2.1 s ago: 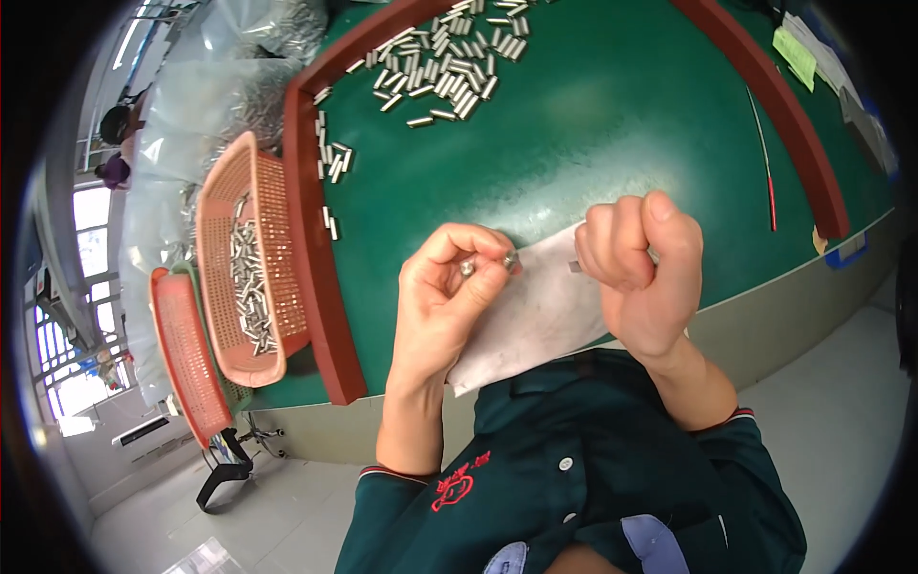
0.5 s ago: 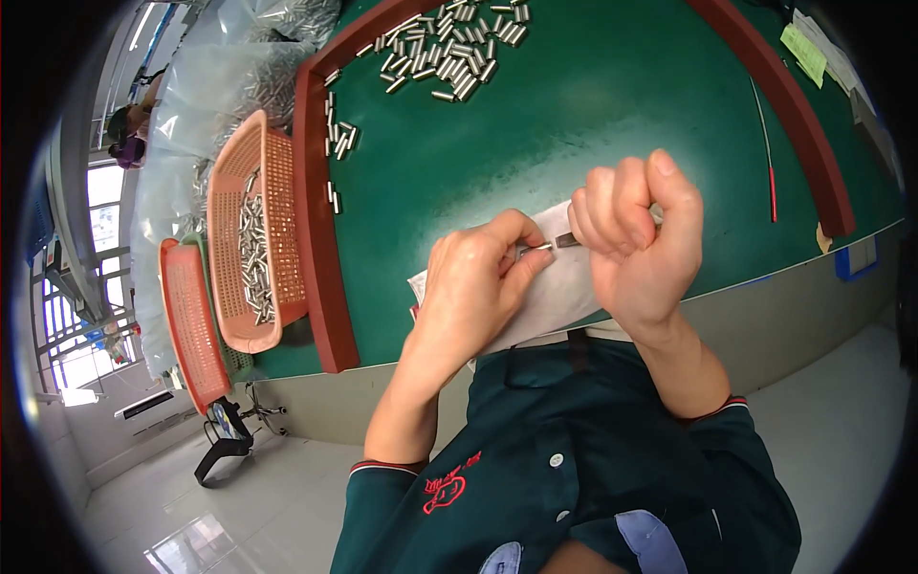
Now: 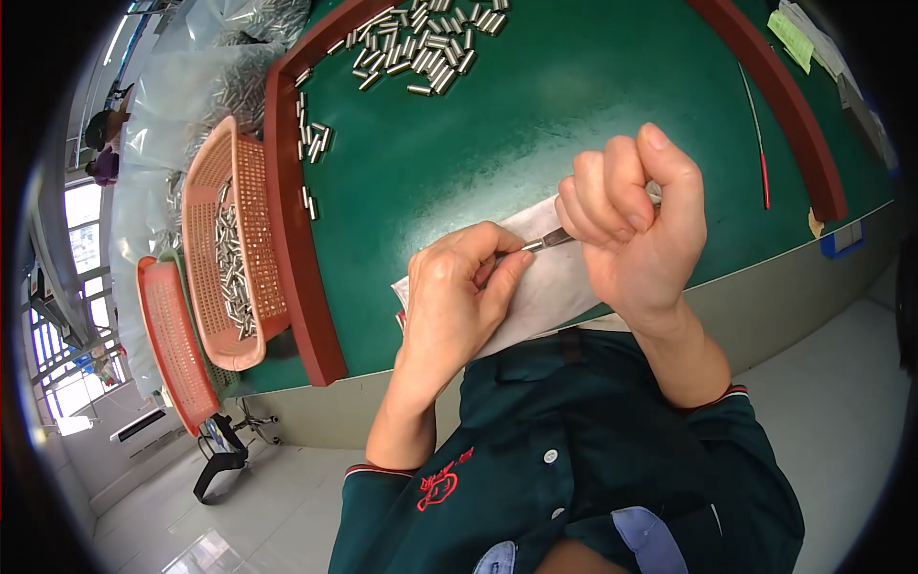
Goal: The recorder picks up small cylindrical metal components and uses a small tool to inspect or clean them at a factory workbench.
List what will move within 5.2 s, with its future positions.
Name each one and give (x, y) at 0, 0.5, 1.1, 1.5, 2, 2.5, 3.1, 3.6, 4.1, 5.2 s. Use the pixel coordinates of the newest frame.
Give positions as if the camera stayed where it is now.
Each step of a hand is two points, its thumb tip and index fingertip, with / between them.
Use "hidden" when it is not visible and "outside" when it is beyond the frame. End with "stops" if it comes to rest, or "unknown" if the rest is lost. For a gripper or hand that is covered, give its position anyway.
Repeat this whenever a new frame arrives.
flat metal scraper tool: (556, 237) (553, 236) (543, 233) (578, 245) (579, 243) (579, 240) (562, 242) (554, 237) (549, 239) (587, 234)
small metal cylinder: (529, 247) (533, 248) (531, 243) (439, 233) hidden hidden hidden hidden hidden hidden
small metal cylinder: (419, 89) (419, 89) (419, 89) (419, 89) (417, 86) (439, 98) (533, 247) (533, 245) (534, 246) hidden
left hand: (515, 259)/(503, 255) (516, 260)/(506, 255) (518, 256)/(508, 257) (426, 237)/(434, 223) (407, 93)/(397, 97) (430, 120)/(414, 124) (515, 257)/(505, 250) (516, 257)/(507, 253) (520, 257)/(509, 259) (383, 133)/(369, 130)
right hand: (641, 128)/(644, 220) (638, 128)/(639, 223) (604, 125)/(608, 219) (666, 169)/(649, 251) unknown

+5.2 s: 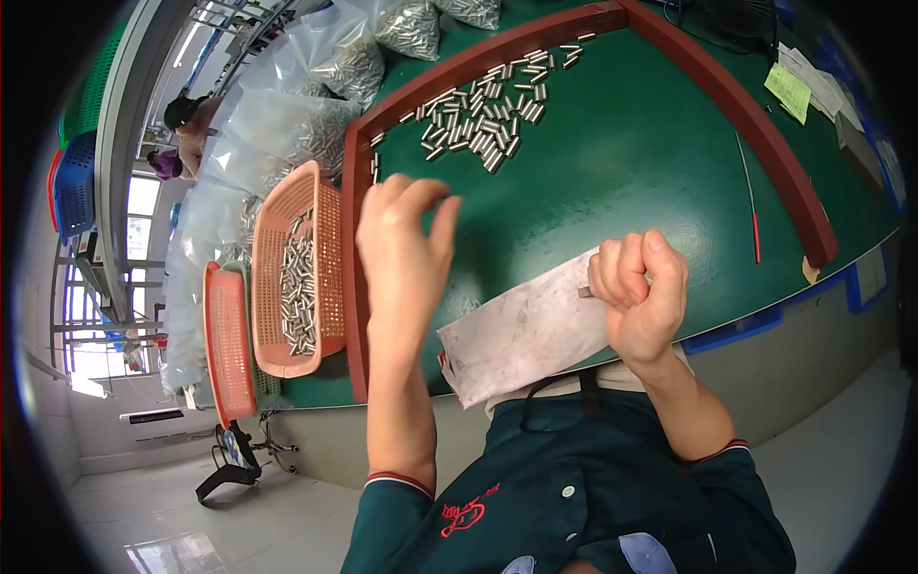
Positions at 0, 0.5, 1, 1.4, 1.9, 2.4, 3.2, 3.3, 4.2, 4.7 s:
flat metal scraper tool: (585, 293) (586, 296) (584, 297) (581, 297) (577, 297) (551, 299) (535, 292) (523, 289) (580, 306) (560, 313)
small metal cylinder: hidden hidden hidden (513, 195) (544, 306) (542, 307) (544, 310) (542, 311) (536, 302) (536, 302)
left hand: (439, 206)/(428, 202) (481, 170)/(471, 160) (477, 171)/(472, 168) (499, 211)/(499, 201) (533, 321)/(531, 306) (534, 320)/(530, 305) (533, 324)/(535, 304) (529, 326)/(535, 304) (530, 328)/(533, 309) (533, 331)/(537, 318)

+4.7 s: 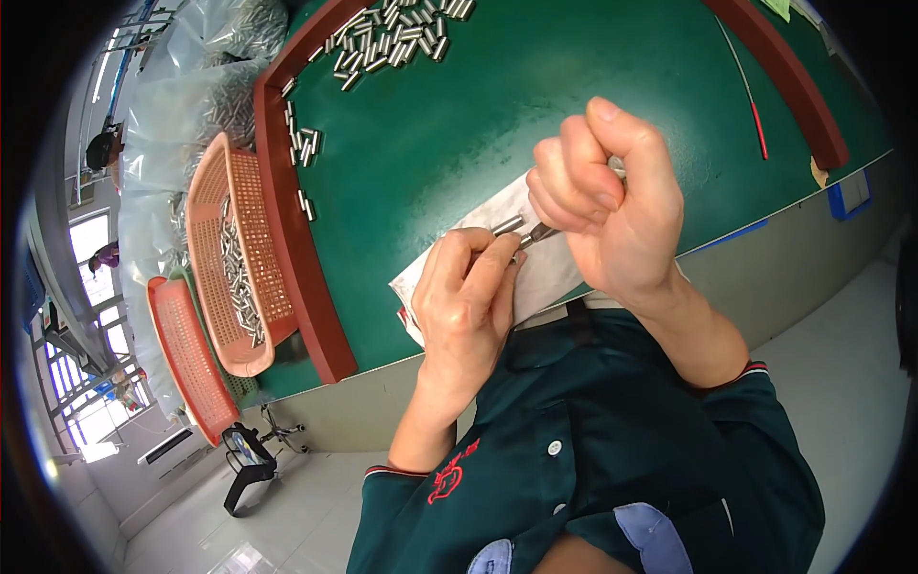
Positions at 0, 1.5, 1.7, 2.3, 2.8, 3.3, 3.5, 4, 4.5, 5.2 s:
flat metal scraper tool: (542, 231) (561, 247) (578, 258) (552, 259) (545, 258) (539, 256) (531, 253) (530, 249) (533, 249) (547, 243)
small metal cylinder: hidden (502, 278) (518, 277) (529, 263) (528, 262) (531, 265) (534, 264) (534, 268) (531, 266) (524, 272)
left hand: (507, 258)/(510, 242) (493, 276)/(495, 247) (523, 280)/(515, 265) (517, 275)/(510, 271) stops
right hand: (598, 99)/(618, 196) (627, 119)/(641, 233) (657, 125)/(662, 235) (616, 126)/(630, 230) unknown

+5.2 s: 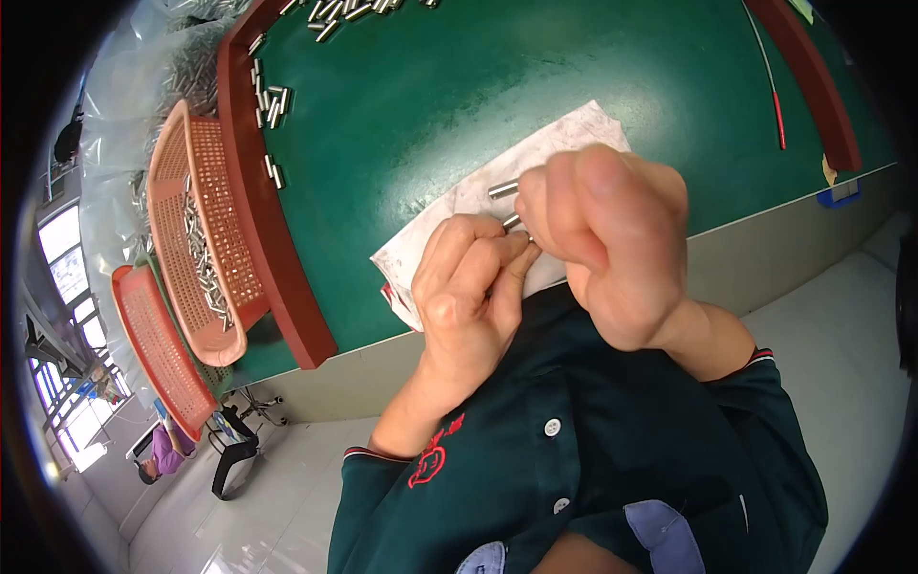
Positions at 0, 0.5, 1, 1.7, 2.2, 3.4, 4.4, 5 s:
flat metal scraper tool: (573, 211) (585, 206) (582, 212) (584, 205) hidden hidden (586, 206) (578, 191)
small metal cylinder: (503, 189) (503, 189) (509, 180) (516, 167) hidden hidden hidden hidden
bunch of small metal cylinders: hidden hidden hidden hidden hidden hidden (377, 18) (508, 192)
left hand: (524, 245)/(514, 239) (520, 239)/(508, 180) (498, 218)/(500, 175) (490, 208)/(492, 164) (170, 303)/(137, 295) (361, 25)/(358, 16) (367, 27)/(366, 19) (498, 213)/(497, 190)
right hand: (600, 136)/(612, 243) (682, 113)/(670, 212) (696, 129)/(684, 218) (706, 120)/(691, 206) unknown

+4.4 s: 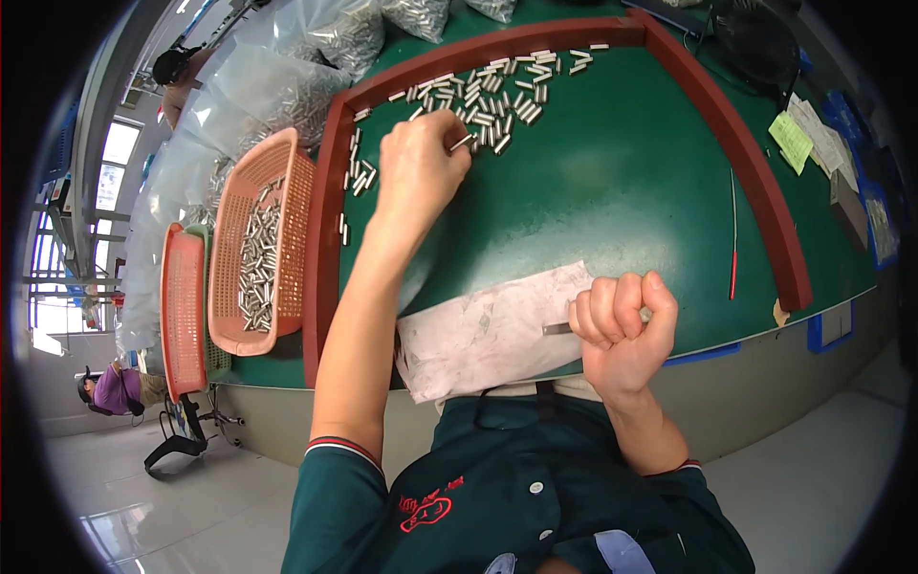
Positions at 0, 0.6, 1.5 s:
bunch of small metal cylinders: (462, 143) (510, 307) (516, 310)
left hand: (453, 148)/(454, 140) (498, 320)/(502, 304) (504, 323)/(501, 314)

